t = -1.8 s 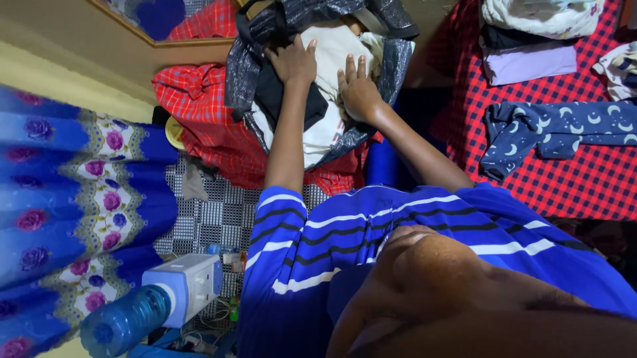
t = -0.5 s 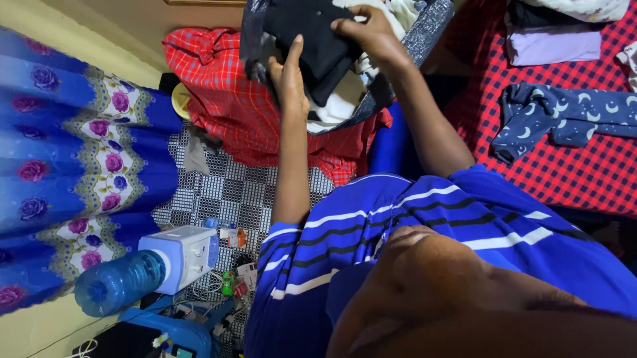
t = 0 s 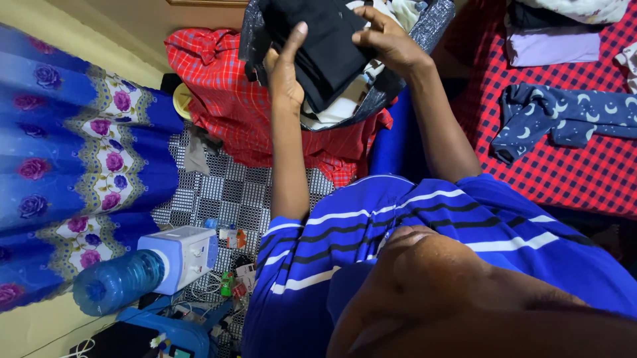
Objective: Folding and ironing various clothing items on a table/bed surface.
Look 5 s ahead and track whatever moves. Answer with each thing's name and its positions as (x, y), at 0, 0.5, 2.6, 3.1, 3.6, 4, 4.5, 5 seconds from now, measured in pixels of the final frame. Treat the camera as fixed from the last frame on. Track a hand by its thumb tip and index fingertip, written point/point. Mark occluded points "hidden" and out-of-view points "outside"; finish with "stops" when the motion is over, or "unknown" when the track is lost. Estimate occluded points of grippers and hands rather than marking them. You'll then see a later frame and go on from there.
folded black garment: (324, 48) (358, 33) (299, 61) (311, 81) stops
blue moon-print garment: (575, 112) (575, 112) (575, 112) (575, 112) (575, 112) (575, 112) (575, 112) (557, 131)
left hand: (301, 31)/(297, 33) (282, 51)/(248, 27) (322, 62)/(309, 48) (335, 23)/(335, 21) outside outside (496, 81)/(496, 64) (515, 113)/(500, 89)
right hand: (357, 34)/(351, 13) outside unknown

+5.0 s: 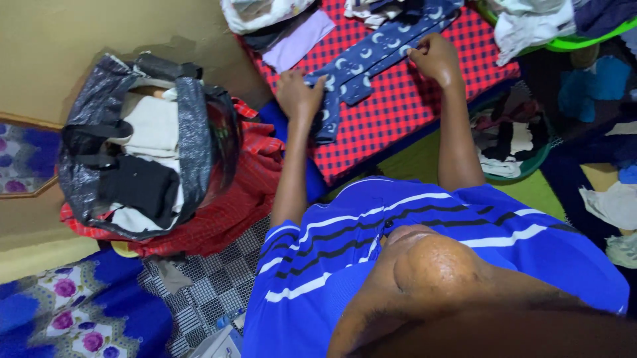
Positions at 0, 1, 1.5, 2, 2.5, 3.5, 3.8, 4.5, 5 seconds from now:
blue moon-print garment: (376, 56) (391, 45) (393, 53) (395, 58) (397, 70) (389, 76) (383, 82) (396, 79) (372, 85)
left hand: (324, 79)/(300, 73) (414, 76)/(389, 36) (374, 64)/(354, 41) (384, 79)/(366, 52) (367, 82)/(333, 69) (339, 115)/(304, 132) (342, 126)/(317, 134) (348, 116)/(330, 106) (318, 105)/(309, 109)
right hand: (407, 52)/(418, 46) outside (428, 20)/(438, 1) (419, 45)/(440, 16) (434, 60)/(446, 33) (414, 58)/(422, 42) (401, 72)/(403, 60) (370, 87)/(364, 91) (373, 79)/(378, 74)

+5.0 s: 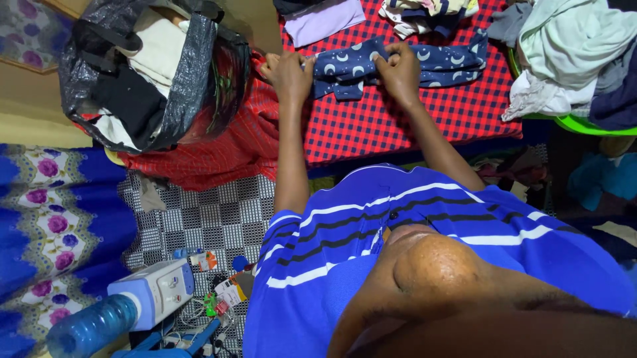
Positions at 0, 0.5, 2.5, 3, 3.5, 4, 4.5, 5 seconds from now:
blue moon-print garment: (376, 64) (379, 62) (398, 53) stops
grey clothes iron: hidden hidden hidden hidden hidden (392, 39) (371, 64) (370, 57)
left hand: (314, 58)/(304, 60) (331, 59)/(323, 35) (381, 56)/(372, 26) (382, 53)/(373, 22) (385, 58)/(375, 26) (320, 50)/(317, 39) (317, 49)/(311, 41) (317, 51)/(309, 42)
right hand: (375, 54)/(383, 53) (333, 63)/(337, 37) unknown

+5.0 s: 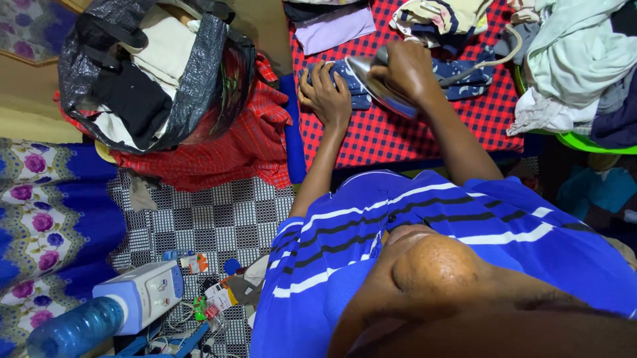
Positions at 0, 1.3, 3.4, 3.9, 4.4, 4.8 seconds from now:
blue moon-print garment: (354, 84) (354, 84) (354, 84) (354, 84) (354, 84) (424, 71)
grey clothes iron: (390, 85) (365, 82) hidden outside outside hidden
left hand: (337, 74)/(329, 65) (316, 78)/(312, 77) (392, 44)/(375, 24) (391, 49)/(375, 30) (389, 54)/(374, 35) (386, 62)/(370, 35)
right hand: (367, 74)/(390, 59) (352, 83)/(367, 64) unknown

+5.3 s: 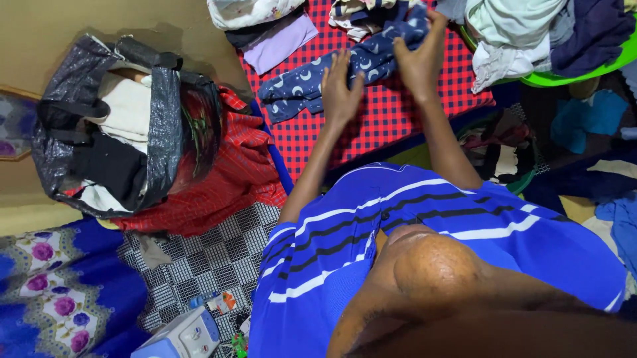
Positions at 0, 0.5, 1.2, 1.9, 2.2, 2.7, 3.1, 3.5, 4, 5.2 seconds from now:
blue moon-print garment: (360, 66) (326, 75) (307, 84) (293, 83) (274, 91) (271, 89) (287, 82) (289, 74) (297, 81) (260, 118)
left hand: (362, 73)/(345, 50) (319, 61)/(309, 54) (357, 85)/(345, 50) (319, 78)/(320, 66) (284, 92)/(287, 82) (278, 86)/(281, 80) (270, 80)/(279, 72) (265, 79)/(278, 68) (270, 75)/(287, 69) (242, 134)/(242, 123)
right hand: (397, 39)/(424, 12) (347, 60)/(349, 47) (371, 46)/(372, 36) (311, 76)/(311, 38) (285, 94)/(274, 76) (286, 91)/(274, 71) (307, 58)/(300, 50) (311, 53)/(292, 58) (313, 33)/(282, 52) (258, 104)/(259, 93)

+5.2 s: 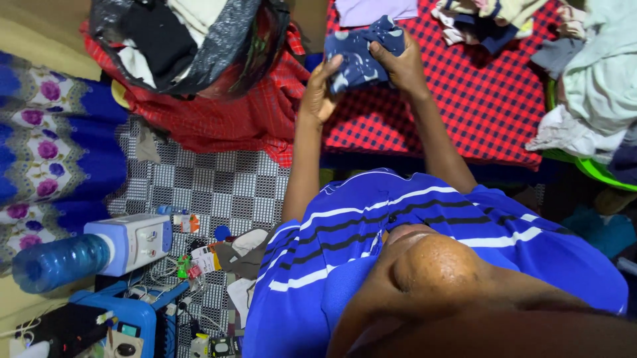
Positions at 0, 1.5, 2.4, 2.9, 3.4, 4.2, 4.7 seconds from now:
blue moon-print garment: (362, 56) (259, 82) (221, 36) (201, 11) outside outside outside
left hand: (340, 60)/(344, 49) (259, 78)/(260, 70) (234, 63)/(218, 39) (166, 3)/outside outside outside (250, 40)/(254, 5)
right hand: (375, 41)/(379, 32) (264, 46)/(265, 25) outside (218, 9)/outside outside outside outside

